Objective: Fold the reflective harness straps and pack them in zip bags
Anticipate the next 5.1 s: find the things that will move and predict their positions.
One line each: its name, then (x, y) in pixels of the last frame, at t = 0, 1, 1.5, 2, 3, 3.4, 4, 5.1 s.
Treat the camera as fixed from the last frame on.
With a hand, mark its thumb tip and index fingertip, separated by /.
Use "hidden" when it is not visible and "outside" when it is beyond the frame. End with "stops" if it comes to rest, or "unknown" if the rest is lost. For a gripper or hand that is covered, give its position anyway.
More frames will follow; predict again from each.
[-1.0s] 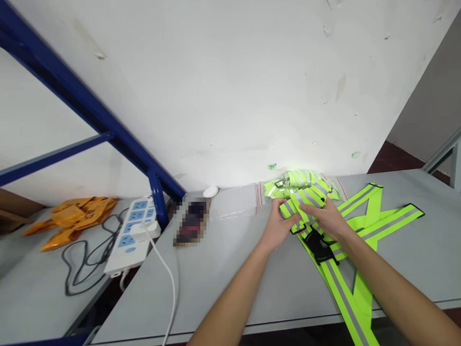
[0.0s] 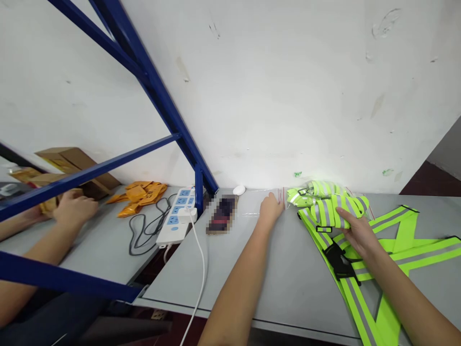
clear zip bag: (261, 202) (293, 217) (290, 216) (293, 216) (295, 215) (294, 217) (293, 216) (297, 211)
left hand: (281, 203)/(276, 200) (320, 224)/(318, 227) (318, 224)/(311, 207) (332, 220)/(331, 222) (319, 219)/(323, 226) (313, 208)/(318, 210) (318, 209)/(318, 215) (313, 217)/(314, 222)
right hand: (337, 212)/(339, 205) (343, 202)/(342, 199) (336, 205)/(333, 204) (344, 201)/(339, 200) (338, 206)/(331, 202) (333, 215)/(340, 205) (343, 213)/(348, 204) (341, 215)/(353, 203)

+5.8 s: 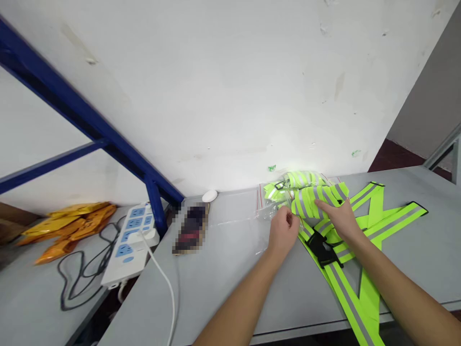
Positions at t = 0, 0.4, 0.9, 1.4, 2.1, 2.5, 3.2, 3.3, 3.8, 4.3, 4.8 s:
rolled neon reflective harness: (317, 201) (318, 200) (318, 208) (317, 202) (315, 204) (310, 210) (311, 218) (311, 218) (311, 214) stops
clear zip bag: (272, 218) (270, 213) (269, 223) (275, 220) (283, 235) (285, 244) (278, 267) (276, 267) (267, 245) (267, 248) (266, 238)
left hand: (293, 217)/(292, 222) (295, 214)/(298, 219) (298, 215)/(302, 216) (299, 220)/(299, 222) (304, 217)/(301, 220) (303, 223)/(290, 204) (291, 223)/(291, 212) (291, 219)/(287, 215) (288, 204)/(284, 204) (288, 212)/(284, 223) (287, 218)/(286, 222)
right hand: (316, 203)/(330, 191) (315, 201)/(322, 192) (315, 207)/(317, 201) (319, 199)/(321, 195) (312, 205)/(316, 197) (310, 209)/(312, 199) (313, 222)/(311, 215) (313, 223)/(313, 215) (310, 213)/(310, 204) (305, 213)/(306, 205) (309, 212)/(315, 201)

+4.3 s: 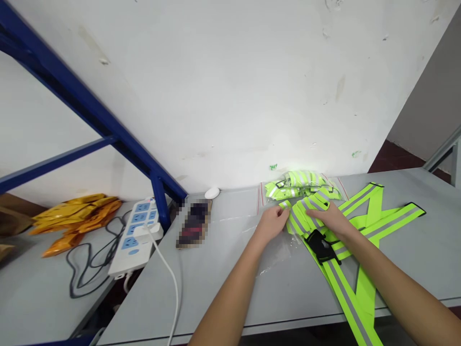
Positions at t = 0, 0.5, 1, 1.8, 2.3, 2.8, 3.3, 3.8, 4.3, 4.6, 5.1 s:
rolled neon reflective harness: (307, 213) (309, 211) (313, 207) (306, 219) (290, 238) (295, 235) (291, 239) (294, 230) (287, 242) stops
clear zip bag: (268, 244) (267, 234) (276, 202) (279, 186) (279, 188) (283, 182) (284, 187) (284, 189) (280, 195) stops
left hand: (289, 210)/(284, 221) (287, 215)/(286, 219) (291, 209)/(296, 210) (282, 206)/(283, 211) (271, 192)/(295, 204) (282, 209)/(295, 195) (279, 202)/(296, 196) (279, 198)/(293, 199) (272, 218)/(264, 212) (267, 224)/(267, 225) (266, 222)/(266, 225)
right hand: (305, 211)/(306, 203) (309, 210)/(315, 199) (311, 204)/(315, 193) (300, 227)/(304, 216) (295, 239)/(291, 243) (300, 233)/(292, 234) (297, 240)/(292, 245) (299, 237)/(291, 229) (302, 246)/(285, 241) (300, 242)/(283, 240) (297, 240)/(283, 240)

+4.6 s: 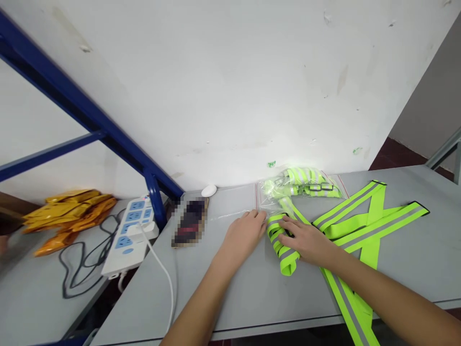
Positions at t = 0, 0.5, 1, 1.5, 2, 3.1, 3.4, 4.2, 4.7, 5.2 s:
rolled neon reflective harness: (283, 242) (283, 243) (284, 235) (287, 233) (291, 225) (286, 215) (280, 213) (266, 216) (262, 218) (270, 214)
clear zip bag: (275, 196) (276, 196) (278, 192) (278, 191) (278, 191) (273, 203) (272, 206) (255, 216) (255, 214) (268, 207)
left hand: (264, 223)/(264, 224) (263, 221)/(263, 225) (264, 216)/(266, 220) (271, 220)/(273, 223) (275, 220)/(274, 221) (287, 230)/(285, 241) (280, 221)/(279, 234) (280, 228)/(271, 242) (267, 226)/(270, 243) (269, 216)/(266, 221)
right hand: (298, 242)/(281, 239) (296, 239)/(280, 239) (302, 235)/(280, 232) (302, 231)/(283, 232) (305, 224)/(288, 224) (290, 224)/(283, 211) (289, 231)/(280, 210) (290, 222)/(276, 216) (275, 224)/(260, 214) (278, 222)/(264, 211)

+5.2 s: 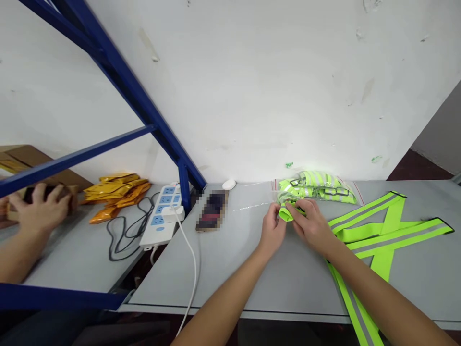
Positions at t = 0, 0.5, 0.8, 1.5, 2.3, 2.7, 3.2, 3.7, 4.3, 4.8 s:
rolled neon reflective harness: (288, 209) (289, 205) (284, 203) (272, 222) (273, 224) (270, 223) (270, 220) (271, 218) (271, 218) (273, 221)
clear zip bag: (285, 203) (286, 201) (282, 202) (271, 222) (273, 225) (269, 225) (269, 223) (270, 220) (271, 223) (273, 225)
left hand: (285, 212)/(282, 216) (279, 210)/(280, 220) (279, 211)/(276, 223) (266, 243)/(280, 219) (273, 245)/(268, 237) (263, 251)/(262, 253) (258, 249)/(257, 251) (275, 234)/(285, 230) (253, 246)/(272, 234) (255, 239)/(259, 237)
right hand: (294, 217)/(283, 205) (291, 217)/(281, 211) (286, 211)/(279, 207) (283, 237)/(287, 241) (291, 241)/(293, 246) (272, 242)/(275, 235) (274, 235)/(275, 238) (285, 244)/(285, 245) (286, 244)/(287, 247) (290, 246)/(291, 250)

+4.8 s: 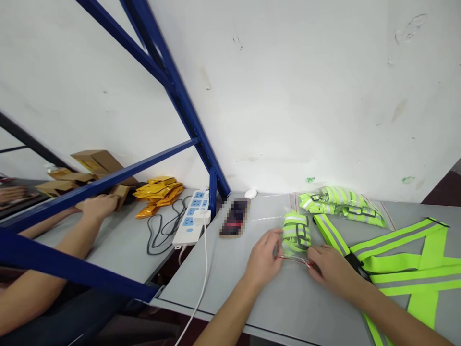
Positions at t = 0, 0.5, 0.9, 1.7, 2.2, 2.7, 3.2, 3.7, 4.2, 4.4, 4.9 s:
rolled neon reflective harness: (295, 235) (297, 230) (309, 233) (316, 237) (322, 240) (324, 246) (326, 248) (330, 252) (320, 242) (320, 242) (322, 248)
clear zip bag: (295, 238) (297, 232) (309, 230) (316, 234) (321, 237) (324, 244) (325, 245) (329, 250) (319, 240) (319, 240) (321, 245)
left hand: (277, 250)/(281, 249) (281, 233)/(287, 224) (292, 200)/(300, 206) (306, 206)/(309, 203) (325, 227)/(314, 212) (322, 226)/(319, 217) (329, 237)/(320, 216) (336, 240)/(333, 223) (327, 243)/(324, 216) (328, 246)/(325, 214) (329, 240)/(329, 220)
right hand: (312, 263)/(313, 268) (321, 248)/(313, 233) (333, 224)/(332, 229) (334, 211)/(333, 215) (338, 215)/(336, 216) (338, 221)/(341, 231) (338, 217)/(339, 222) (324, 235)/(327, 236) (326, 234)/(320, 240) (326, 238)/(324, 243) (325, 234)/(328, 249)

